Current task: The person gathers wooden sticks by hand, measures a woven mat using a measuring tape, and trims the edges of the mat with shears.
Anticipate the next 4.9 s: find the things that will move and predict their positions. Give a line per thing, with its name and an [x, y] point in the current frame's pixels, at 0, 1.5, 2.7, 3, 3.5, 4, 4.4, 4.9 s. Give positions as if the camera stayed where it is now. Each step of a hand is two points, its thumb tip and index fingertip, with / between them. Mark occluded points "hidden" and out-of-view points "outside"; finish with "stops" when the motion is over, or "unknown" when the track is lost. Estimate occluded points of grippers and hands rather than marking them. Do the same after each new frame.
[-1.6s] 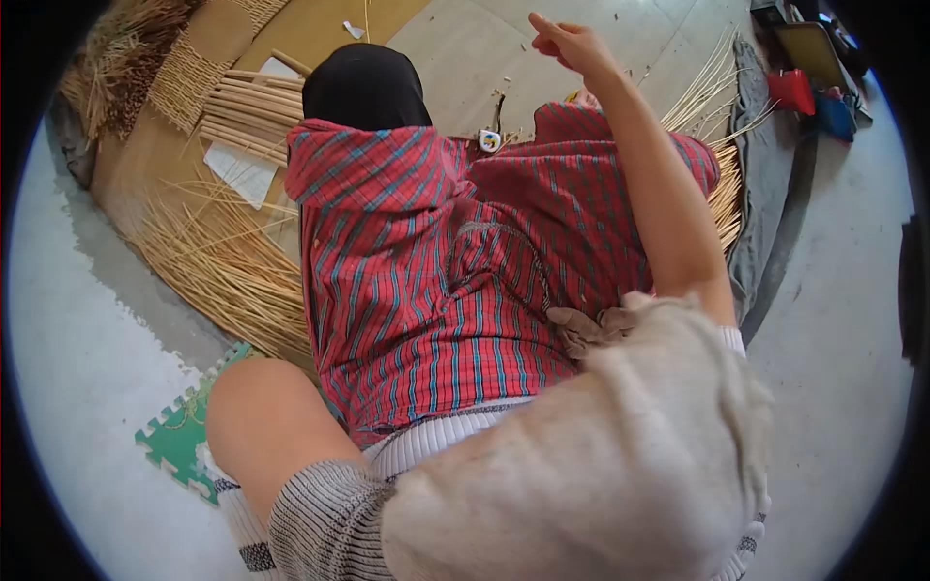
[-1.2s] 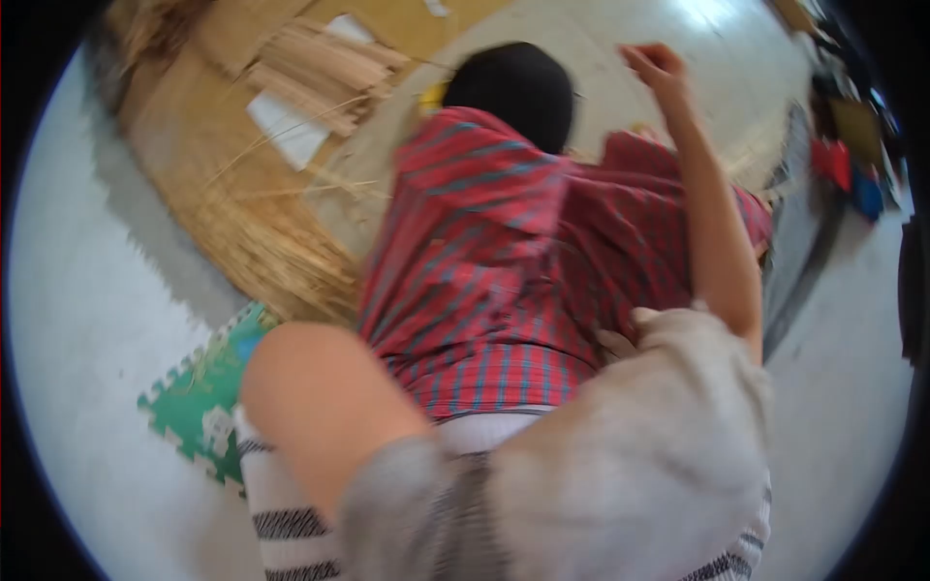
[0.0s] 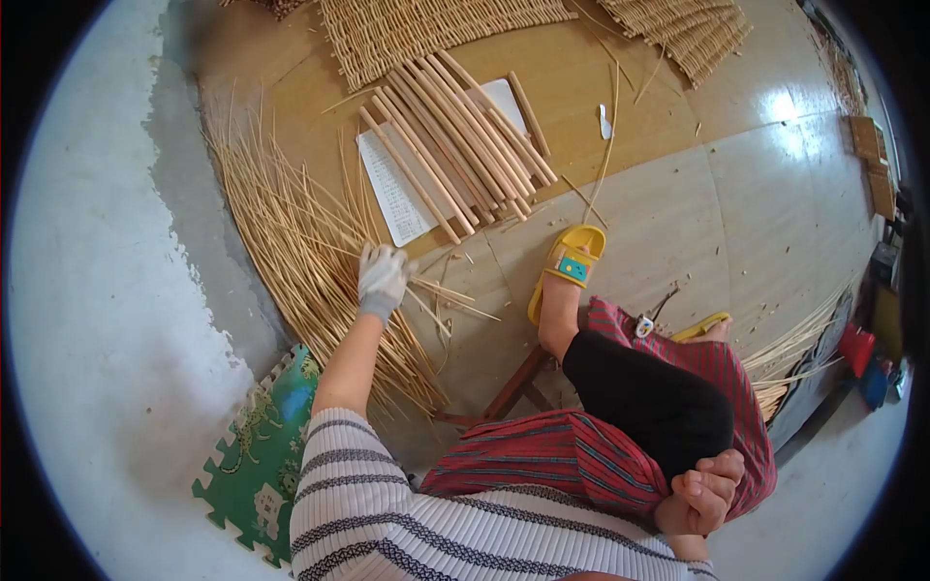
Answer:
bundle of short wooden sticks: hidden [492, 152] [514, 142] [503, 138] [534, 107] [559, 122] [645, 235] [660, 237]
pile of long wooden sticks: [448, 142] [442, 121] [454, 136] [454, 136] [454, 136] [454, 136] [454, 136] [433, 128]
left hand: [411, 264]/[403, 261] [494, 216]/[494, 190] [521, 157]/[476, 126] [521, 156]/[495, 152] [544, 134]/[526, 118] [569, 157]/[555, 150] [616, 263]/[615, 246] [474, 195]/[422, 164]
right hand: [676, 479]/[690, 482] [572, 190]/[559, 185] [579, 205]/[571, 203] [589, 209]/[583, 217] [628, 205]/[632, 203] [619, 217]/[614, 221] [637, 219]/[632, 197] [648, 228]/[656, 214]

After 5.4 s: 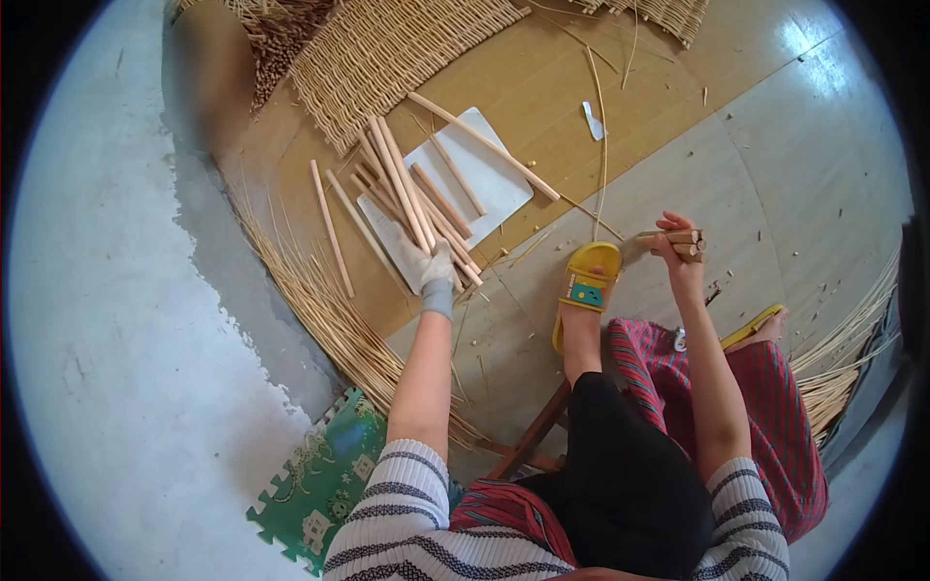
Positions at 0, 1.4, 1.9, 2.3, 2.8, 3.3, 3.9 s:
bundle of short wooden sticks: [671, 244] [661, 247] [656, 262] [655, 260] [625, 279] [688, 268] [671, 263]
pile of long wooden sticks: [407, 196] [392, 197] [381, 199] [410, 177] [466, 217] stops
left hand: [437, 245]/[395, 223] [473, 194]/[421, 198] [476, 202]/[424, 215] [488, 199]/[460, 199] [615, 314]/[603, 325] [426, 267]/[396, 267] [448, 228]/[426, 227]
right hand: [659, 237]/[666, 216] [647, 238]/[650, 223] [631, 257]/[636, 242] [633, 258]/[637, 249] [614, 273]/[604, 244] [682, 263]/[688, 235] [663, 258]/[662, 249]

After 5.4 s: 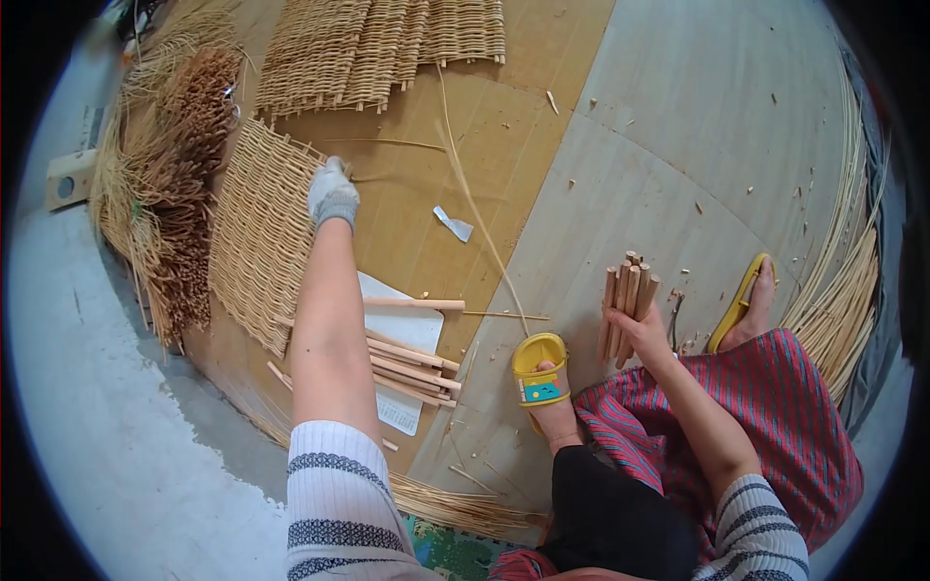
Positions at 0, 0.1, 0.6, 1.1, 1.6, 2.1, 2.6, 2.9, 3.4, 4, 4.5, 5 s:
woven wicker mat: [264, 232] [266, 233] [239, 252] [171, 322] [248, 407] [303, 517] [311, 520] [309, 515] [303, 504] [305, 495] stops
bundle of short wooden sticks: [628, 308] [631, 305] [645, 314] [731, 409] [737, 440] [769, 429] [770, 424] [770, 426] [760, 437] [766, 432] [768, 415] [858, 475]
left hand: [343, 180]/[340, 165] [347, 184]/[343, 178] [288, 220]/[281, 199] [140, 438]/[127, 430] [178, 576]/[164, 562] outside outside outside outside outside outside outside
right hand: [610, 312]/[615, 295] [612, 310]/[617, 292] [626, 310]/[628, 299] [724, 400]/[719, 387] [762, 410]/[754, 386] [759, 429]/[764, 395] [760, 425]/[765, 398] [760, 426]/[764, 401] [749, 440]/[753, 412] [755, 430]/[765, 396] [760, 413]/[778, 389] unknown

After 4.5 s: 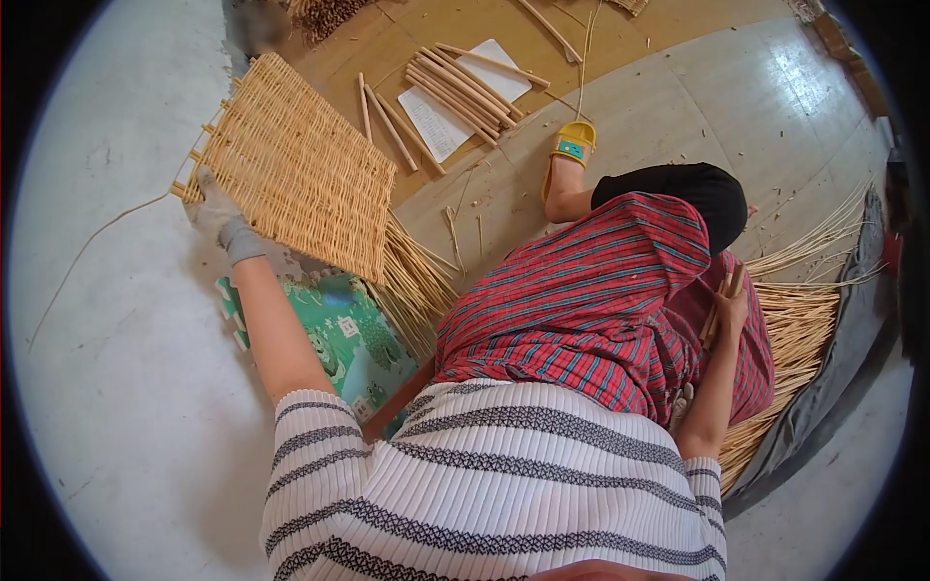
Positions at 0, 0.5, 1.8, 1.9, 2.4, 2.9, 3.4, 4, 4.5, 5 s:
bundle of short wooden sticks: [722, 305] [821, 318] [798, 345] [796, 346] [796, 351] [795, 343] [794, 336] [792, 320] stops
left hand: [204, 164]/[201, 196] [206, 165]/[200, 195] [201, 165]/[192, 194] [202, 167]/[190, 199] [202, 166]/[190, 202] [199, 170]/[187, 209] [199, 172]/[188, 209] [199, 171]/[191, 213] [198, 169]/[193, 208] [215, 169]/[198, 192]
right hand: [716, 293]/[734, 285] [822, 297]/[851, 314] [806, 342]/[824, 331] [803, 346]/[822, 333] [795, 343]/[818, 330] [781, 326]/[815, 319] [778, 317]/[812, 310] [757, 301]/[785, 289] [760, 303]/[772, 291] [764, 308]/[780, 297]

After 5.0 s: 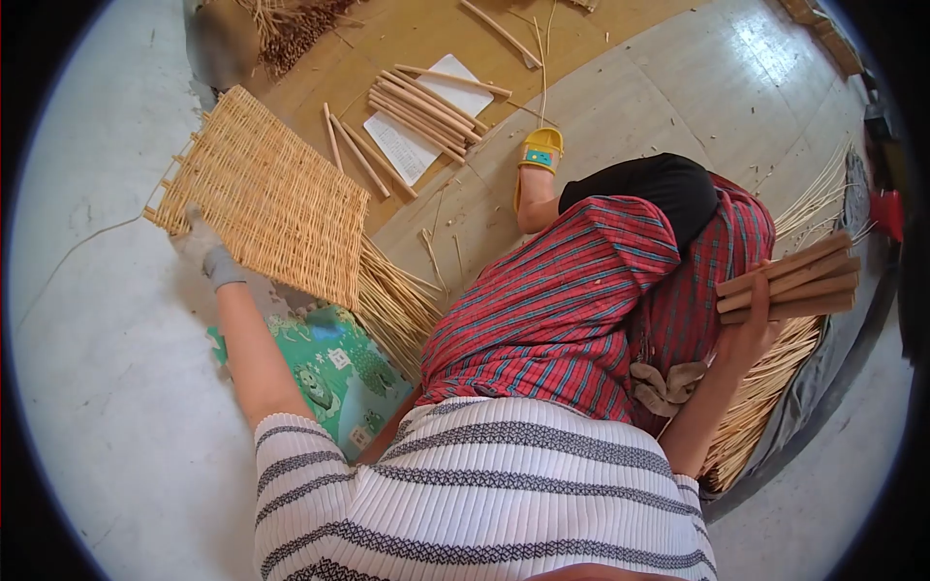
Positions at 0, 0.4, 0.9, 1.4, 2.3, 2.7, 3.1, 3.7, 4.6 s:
woven wicker mat: [269, 196] [308, 226] [403, 285] [383, 259] [688, 154] hidden hidden [847, 169] [778, 138]
bundle of short wooden sticks: [788, 282] [812, 399] [645, 432] [641, 439] hidden hidden hidden hidden [638, 443]
left hand: [189, 199]/[176, 224] [483, 88]/[457, 93] [690, 181]/[664, 157] [635, 147]/[612, 128] outside outside unknown
right hand: [757, 276]/[772, 262] [760, 355]/[753, 355] [618, 400]/[616, 408] [615, 419]/[616, 436] unknown

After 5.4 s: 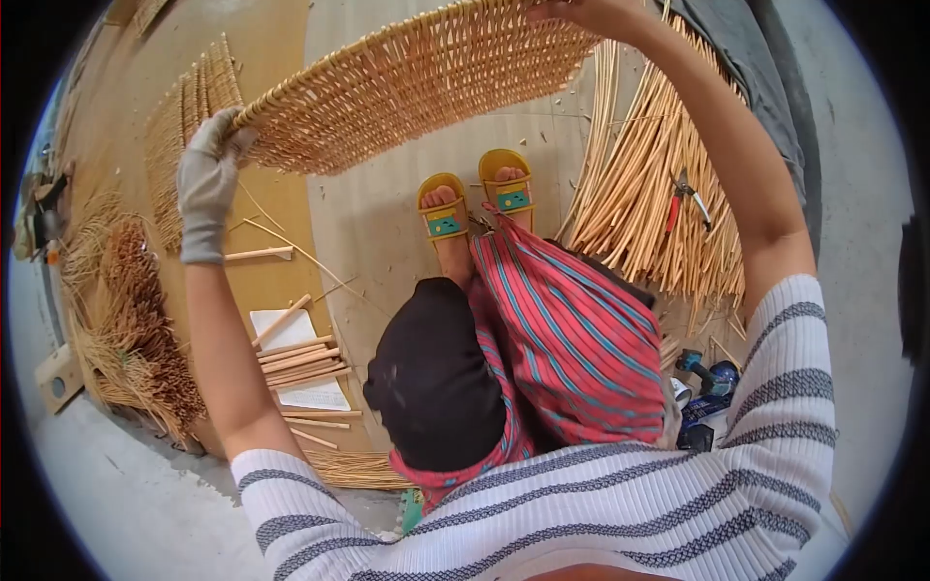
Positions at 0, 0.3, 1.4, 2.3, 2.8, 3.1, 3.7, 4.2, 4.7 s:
woven wicker mat: [421, 87] [427, 131] [430, 157] [353, 45] [378, 110] [403, 117] [413, 132] [403, 114] [243, 106]
left hand: [242, 132]/[239, 109] [294, 114]/[295, 98] [331, 140]/[321, 116] [288, 143]/[261, 147] [302, 98]/[280, 107] [339, 102]/[313, 98] [347, 111]/[318, 109] [330, 110]/[299, 113] [97, 247]/[89, 280]
right hand: [538, 19]/outside [492, 45]/[487, 23] [492, 87]/[493, 58] outside [468, 73]/[458, 45] [468, 57]/[444, 1] [460, 74]/[456, 30] [459, 123]/[456, 115] [501, 241]/[491, 232]

